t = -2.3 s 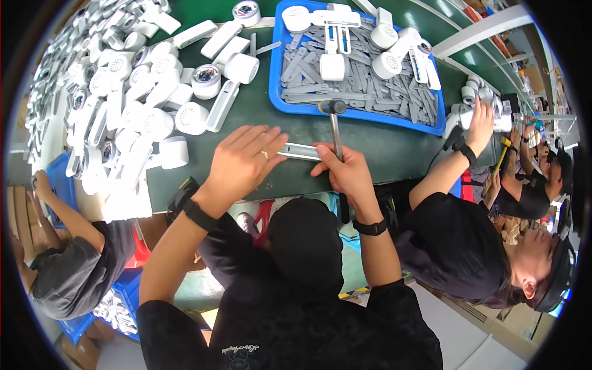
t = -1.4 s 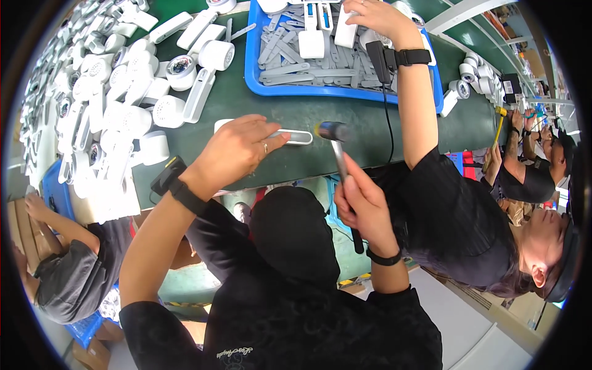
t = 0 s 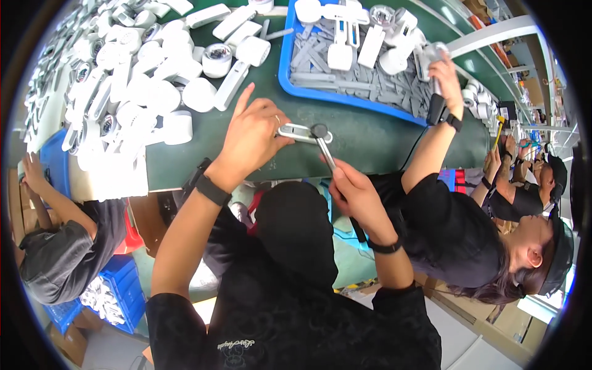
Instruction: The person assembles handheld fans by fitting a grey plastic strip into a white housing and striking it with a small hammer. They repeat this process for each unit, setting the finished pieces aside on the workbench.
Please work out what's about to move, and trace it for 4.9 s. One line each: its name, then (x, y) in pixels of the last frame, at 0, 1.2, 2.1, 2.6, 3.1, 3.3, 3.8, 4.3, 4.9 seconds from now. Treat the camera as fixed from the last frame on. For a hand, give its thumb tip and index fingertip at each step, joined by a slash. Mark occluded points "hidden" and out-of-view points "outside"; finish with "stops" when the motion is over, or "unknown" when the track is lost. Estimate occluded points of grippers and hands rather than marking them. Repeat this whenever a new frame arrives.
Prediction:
small hammer: (328, 157) (352, 121) (352, 126) (352, 126) (352, 121) (356, 120) (362, 122) stops
white handheld fan: (289, 132) (85, 38) hidden hidden hidden hidden hidden hidden hidden
white handheld fan: (329, 12) (329, 12) (329, 12) (326, 14) (324, 20) (323, 4) (283, 131) (277, 137) (277, 137)
grey plastic strips: (279, 34) (279, 34) (279, 34) (279, 34) (279, 34) (279, 34) (279, 34) (279, 34) (263, 27)
left hand: (285, 140)/(285, 126) (84, 37)/(85, 34) (197, 16)/(199, 4) (305, 24)/outside (301, 19)/outside (301, 12)/outside (260, 120)/(248, 104) (253, 87)/(238, 67) (267, 36)/(262, 39)
right hand: (338, 169)/(325, 154) (346, 138)/(342, 131) (345, 141)/(343, 133) (342, 141)/(338, 137) (343, 135)/(339, 133) (343, 134)/(338, 132) (349, 134)/(344, 132) stops

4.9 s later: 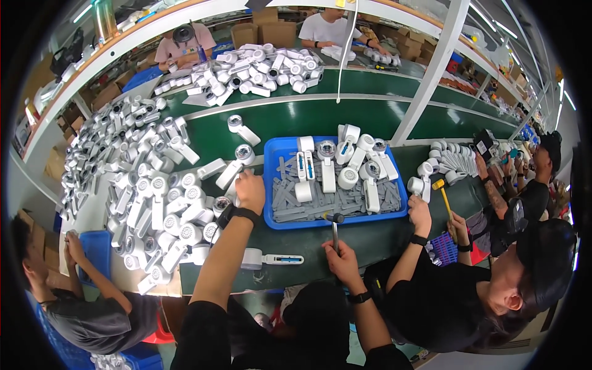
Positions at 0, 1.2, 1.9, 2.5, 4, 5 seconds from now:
small hammer: (336, 234) (337, 230) (338, 231) (335, 236) (339, 228) (303, 247)
grey plastic strips: (252, 172) (240, 189) (246, 197) (305, 276) (279, 199) (265, 267)
left hand: (255, 180)/(253, 182) (238, 181)/(247, 176) (256, 203)/(260, 199) (297, 285)/(303, 272) (285, 203)/(283, 211) (270, 264)/(267, 251)
right hand: (326, 247)/(323, 246) (327, 243)/(324, 243) (327, 242)/(324, 238) (326, 247)/(322, 243) (328, 239)/(323, 234) (300, 260)/(293, 255)

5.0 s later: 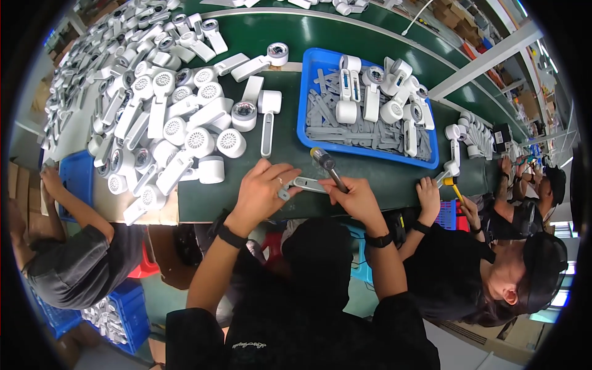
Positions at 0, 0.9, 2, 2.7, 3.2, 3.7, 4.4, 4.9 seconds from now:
small hammer: (335, 176) (345, 174) (345, 205) (335, 201) (363, 190) (349, 170) (364, 180) (355, 186)
white handheld fan: (296, 182) (303, 184) (310, 184) (301, 181) (299, 181) (303, 182) (316, 179) (316, 179)
grey plastic strips: (289, 192) (294, 204) (298, 200) (291, 189) (291, 188) (280, 187) (284, 180) (302, 182)
left hand: (296, 190)/(297, 174) (294, 192)/(296, 178) (301, 191)/(316, 186) (295, 191)/(300, 172) (297, 185)/(297, 174) (287, 200)/(294, 166) (297, 168)/(306, 153) (311, 176)/(317, 165)
right hand: (329, 190)/(321, 183) (333, 184)/(328, 184) (352, 215)/(340, 202) (340, 212)/(326, 201) (339, 204)/(344, 188) (341, 177)/(331, 179) (345, 194)/(339, 187) (330, 195)/(329, 189)

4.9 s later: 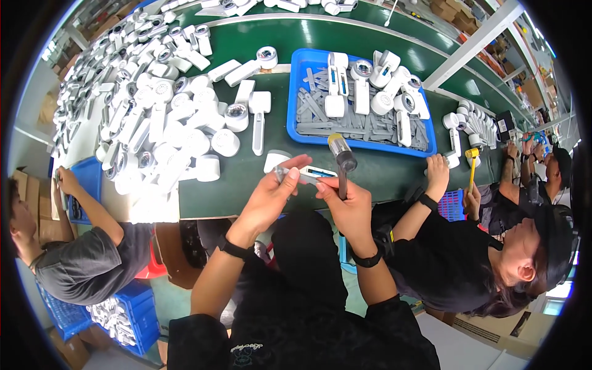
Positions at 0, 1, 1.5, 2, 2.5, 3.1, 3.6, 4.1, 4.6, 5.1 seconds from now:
small hammer: (343, 176) (343, 167) (341, 160) (343, 162) (335, 159) (340, 162) (347, 194) (349, 193) (321, 184) (362, 172)
grey plastic strips: (290, 175) (282, 176) (293, 184) (287, 186) (288, 186) (294, 184) (293, 186) (296, 186) (286, 173) (277, 168)
left hand: (296, 168)/(304, 157) (293, 178)/(297, 157) (295, 178)/(294, 169) (295, 177)/(299, 166) (295, 176)/(298, 164) (304, 178)/(313, 173) (303, 178)/(314, 173) (305, 182)/(314, 172) (293, 180)/(296, 161) (277, 178)/(288, 159)
right hand: (317, 186)/(318, 181) (331, 175)/(327, 168) (332, 175)/(327, 172) (329, 176)/(324, 172) (328, 173)/(326, 167) (332, 175)/(327, 169) (353, 204)/(342, 193) (348, 202)/(339, 190) (326, 194)/(317, 187) (363, 183)/(351, 176)

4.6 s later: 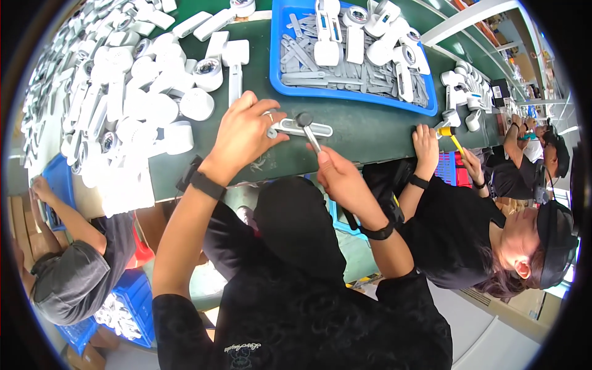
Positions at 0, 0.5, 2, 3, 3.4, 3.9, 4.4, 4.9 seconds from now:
small hammer: (314, 143) (361, 128) (348, 116) (354, 111) (330, 105) (323, 105) (320, 106) (328, 103)
white handheld fan: (326, 40) (326, 40) (326, 40) (275, 126) (285, 126) (288, 126) (294, 127) (286, 126)
grey plastic strips: (272, 132) (260, 127) hidden (242, 130) (297, 135) (297, 129) (298, 131) (253, 123)
left hand: (281, 139)/(283, 118) (262, 138)/(273, 115) (297, 63)/(278, 45) (242, 144)/(251, 111) (298, 140)/(304, 123) (295, 127)/(299, 121) (291, 134)/(294, 127) (282, 119)/(287, 101)
right hand: (322, 155)/(309, 147) (364, 141)/(348, 132) (350, 127)/(337, 121) (347, 126)/(338, 122) (313, 127)/(313, 120) (308, 124)/(311, 123) (314, 121)/(312, 123) (321, 119)/(314, 119)

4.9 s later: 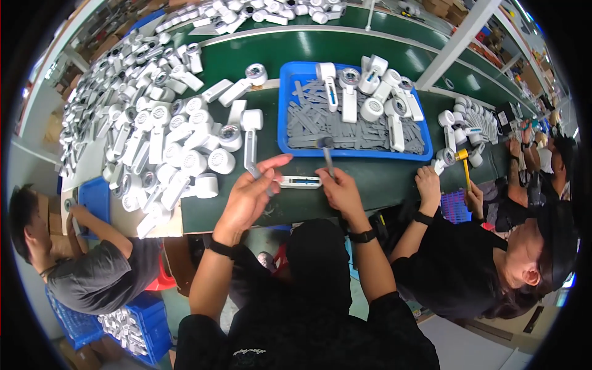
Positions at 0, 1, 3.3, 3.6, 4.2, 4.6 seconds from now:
small hammer: (329, 161) (366, 169) (328, 174) (332, 175) (331, 203) (318, 203)
grey plastic strips: (261, 179) (339, 170) (302, 192) (305, 191) (304, 188) (294, 189)
left hand: (281, 177)/(287, 163) (272, 200)/(267, 170) (286, 194)/(290, 183) (292, 197)/(298, 189) (291, 195)/(299, 188) (291, 194)/(293, 151)
right hand: (323, 175)/(318, 175) (351, 184)/(350, 183) (318, 186)/(315, 188) (331, 190)/(327, 183) (340, 217)/(336, 196) (325, 219)/(322, 196)

